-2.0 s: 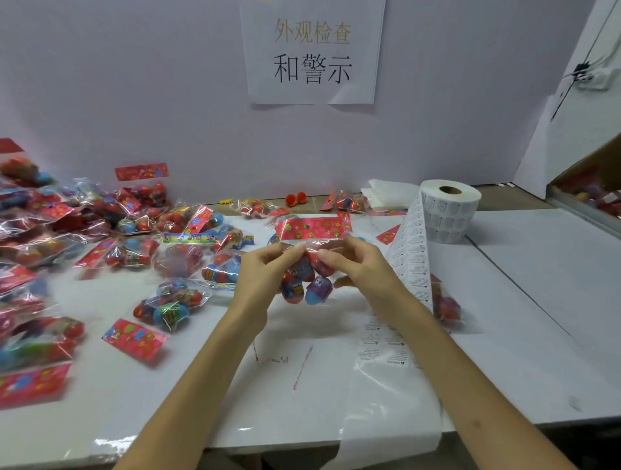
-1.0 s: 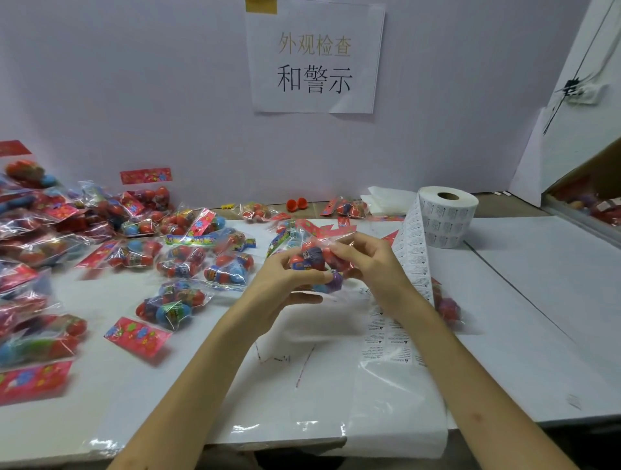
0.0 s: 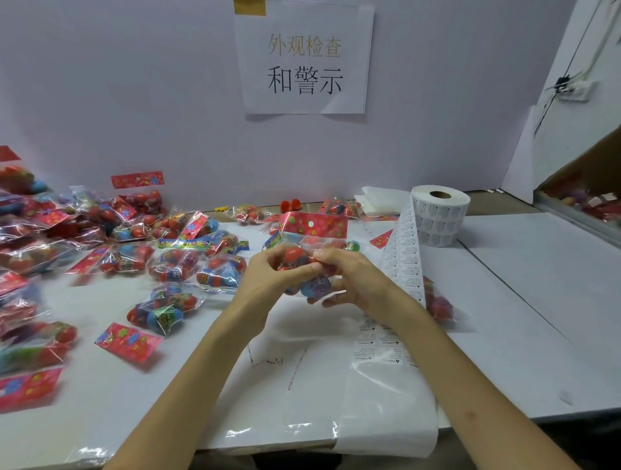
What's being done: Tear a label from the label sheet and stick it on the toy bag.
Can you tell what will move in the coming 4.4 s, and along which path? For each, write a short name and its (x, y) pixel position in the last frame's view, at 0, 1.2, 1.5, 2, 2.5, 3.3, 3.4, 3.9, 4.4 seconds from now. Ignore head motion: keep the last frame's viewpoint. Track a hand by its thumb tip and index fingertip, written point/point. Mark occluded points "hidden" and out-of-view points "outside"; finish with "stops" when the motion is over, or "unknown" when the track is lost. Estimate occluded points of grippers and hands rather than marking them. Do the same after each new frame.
toy egg bag with red header: (307, 262) (308, 261) (305, 271) (303, 270) (296, 278) (289, 288) stops
long white label sheet: (386, 341) (386, 341) (386, 341) (386, 341) (386, 341) (384, 304) (384, 303) (376, 308) (378, 312)
left hand: (319, 264)/(312, 257) (306, 239)/(301, 249) (317, 259)/(304, 255) (314, 264)/(297, 251) (305, 269)/(264, 233) (374, 284)/(348, 269) (382, 320)/(345, 272) (376, 320)/(350, 266) (372, 323)/(359, 271)
right hand: (313, 251)/(301, 262) (321, 251)/(317, 249) (319, 261)/(319, 255) (328, 253)/(333, 251) (426, 258)/(432, 261) (394, 286)/(397, 277) (397, 288)/(399, 279) (378, 322)/(378, 296) (381, 317)/(383, 307)

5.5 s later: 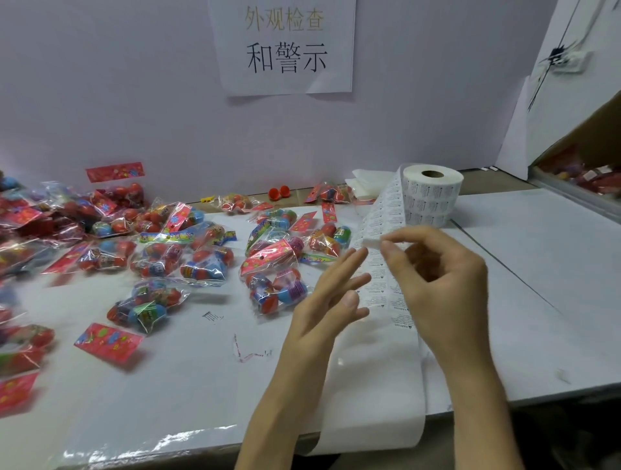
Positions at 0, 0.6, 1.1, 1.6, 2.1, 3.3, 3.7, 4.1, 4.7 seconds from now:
toy egg bag with red header: (274, 279) (274, 279) (274, 279) (274, 279) (269, 263) (247, 270) (252, 270) (230, 280) (243, 280)
small white label: (373, 243) (355, 246) (365, 254) hidden hidden (300, 270) (294, 273) (274, 281) (288, 277)
left hand: (363, 292)/(370, 245) (365, 285)/(361, 235) (354, 283)/(361, 246) (280, 286)/(271, 252) (282, 288)/(261, 270) (267, 281)/(273, 263) (266, 282)/(267, 268) (241, 280)/(236, 271) (264, 281)/(261, 266)
right hand: (383, 243)/(383, 243) (378, 248)/(368, 242) (371, 256)/(370, 258) (327, 270)/(337, 232) (299, 280)/(319, 245) (298, 268)/(302, 272) (289, 271)/(293, 277) (272, 284)/(280, 288) (281, 276)/(280, 280)

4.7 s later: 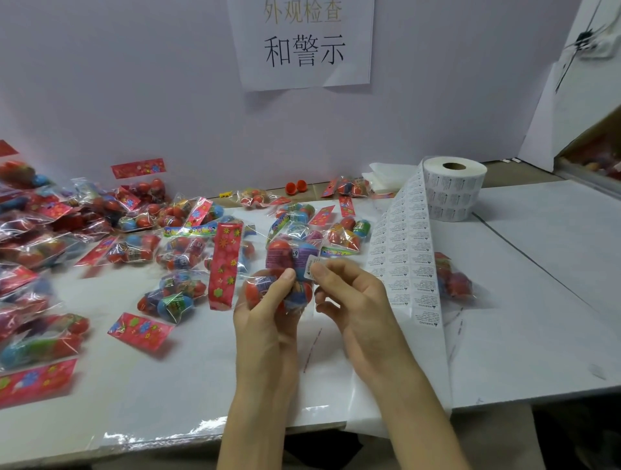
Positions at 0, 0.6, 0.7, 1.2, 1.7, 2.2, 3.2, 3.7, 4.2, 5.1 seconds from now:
toy egg bag with red header: (273, 270) (275, 269) (275, 270) (277, 268) (282, 266) (279, 255) (290, 254) (288, 255) (287, 250) (272, 254)
small white label: (314, 268) (312, 269) (312, 270) (315, 269) (320, 266) (318, 267) (314, 270) (308, 270) (306, 277) (299, 273)
left hand: (291, 273)/(285, 259) (293, 276)/(287, 264) (295, 275)/(287, 263) (305, 279)/(289, 263) (318, 282)/(294, 270) (302, 268)/(293, 254) (311, 272)/(256, 242) (301, 269)/(255, 246) (308, 270)/(265, 242) (284, 266)/(258, 257)
right hand: (308, 267)/(307, 271) (310, 267)/(310, 273) (309, 268)/(310, 272) (313, 265)/(318, 271) (315, 260)/(328, 265) (305, 268)/(315, 258) (324, 257)/(320, 265) (319, 261)/(316, 263) (315, 265)/(318, 263) (305, 276)/(305, 257)

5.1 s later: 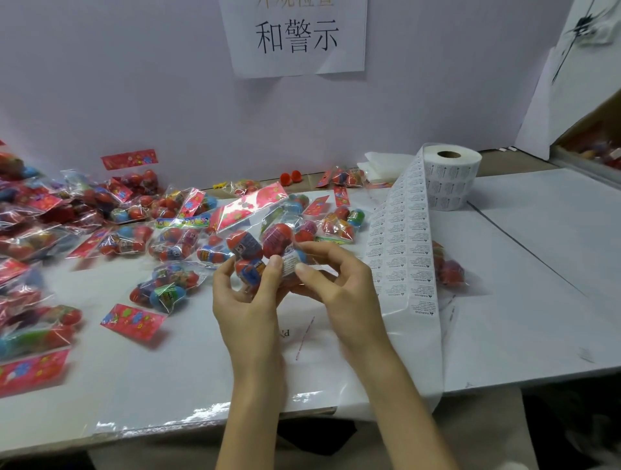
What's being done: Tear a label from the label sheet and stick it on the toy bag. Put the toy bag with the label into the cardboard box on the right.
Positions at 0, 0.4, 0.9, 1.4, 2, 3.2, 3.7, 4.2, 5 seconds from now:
toy egg bag with red header: (261, 242) (266, 241) (267, 241) (265, 241) (282, 237) hidden hidden hidden hidden
toy egg bag with blue-green header: (341, 224) (341, 224) (341, 224) (341, 224) (341, 224) (341, 224) (341, 224) (342, 214) (316, 290)
small white label: (290, 262) (295, 263) (294, 264) (293, 260) (303, 270) hidden hidden hidden hidden
left hand: (275, 255)/(249, 247) (280, 252)/(245, 243) (282, 254)/(249, 245) (278, 255)/(250, 248) (290, 257)/(269, 242) unknown
right hand: (297, 265)/(296, 246) (303, 256)/(300, 254) (299, 256)/(301, 253) (288, 259)/(297, 250) (379, 236)/(377, 224) (547, 170)/(546, 160) (336, 217)/(334, 187) (343, 196)/(337, 204) (336, 240)/(331, 240)

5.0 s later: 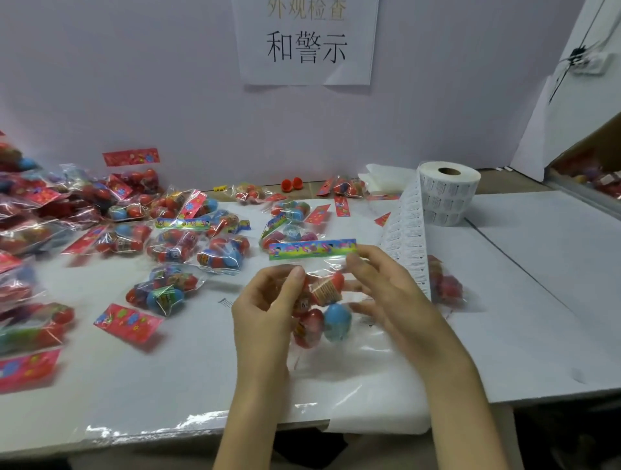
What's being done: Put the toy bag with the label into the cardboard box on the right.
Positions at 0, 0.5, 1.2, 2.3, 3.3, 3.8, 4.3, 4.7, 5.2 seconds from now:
toy egg bag with blue-green header: (318, 300) (321, 263) (327, 270) (319, 272) (333, 313) (328, 303) (371, 252) (337, 260) (353, 271)
left hand: (300, 267)/(305, 269) (334, 282)/(315, 262) (357, 310)/(332, 261) (323, 272)/(333, 271) (327, 286)/(336, 297) (310, 275)/(331, 272) (362, 289)/(346, 258) (332, 273)/(320, 257) (351, 292)/(340, 264)
right hand: (341, 251)/(334, 251) (342, 266)/(336, 253) (352, 277)/(341, 250) (336, 285)/(331, 255) (326, 275)/(329, 266) (330, 285)/(331, 255) (371, 240)/(383, 239) (392, 231)/(382, 226) (370, 247)/(366, 248)

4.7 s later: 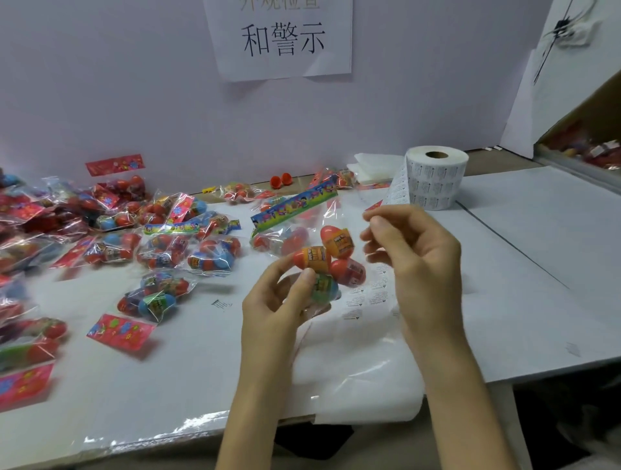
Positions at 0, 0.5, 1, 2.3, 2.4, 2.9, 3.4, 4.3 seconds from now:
toy egg bag with blue-green header: (322, 252) (338, 262) (311, 264) (286, 270) stops
long white label sheet: (375, 302) (375, 302) (375, 302) (372, 283) (374, 286) (373, 289) (376, 284) (371, 306)
left hand: (319, 266)/(308, 251) (339, 284)/(328, 256) (319, 281)/(298, 254) (351, 311)/(321, 254) (351, 315)/(324, 257) (352, 314)/(342, 260) (354, 316)/(350, 265) (352, 314)/(348, 266)
right hand: (375, 219)/(365, 215) (356, 237)/(353, 238) (374, 234)/(371, 229) (403, 246)/(404, 224) (407, 237)/(409, 214) (354, 302)/(355, 276) (356, 294)/(362, 274) (356, 289)/(359, 283)

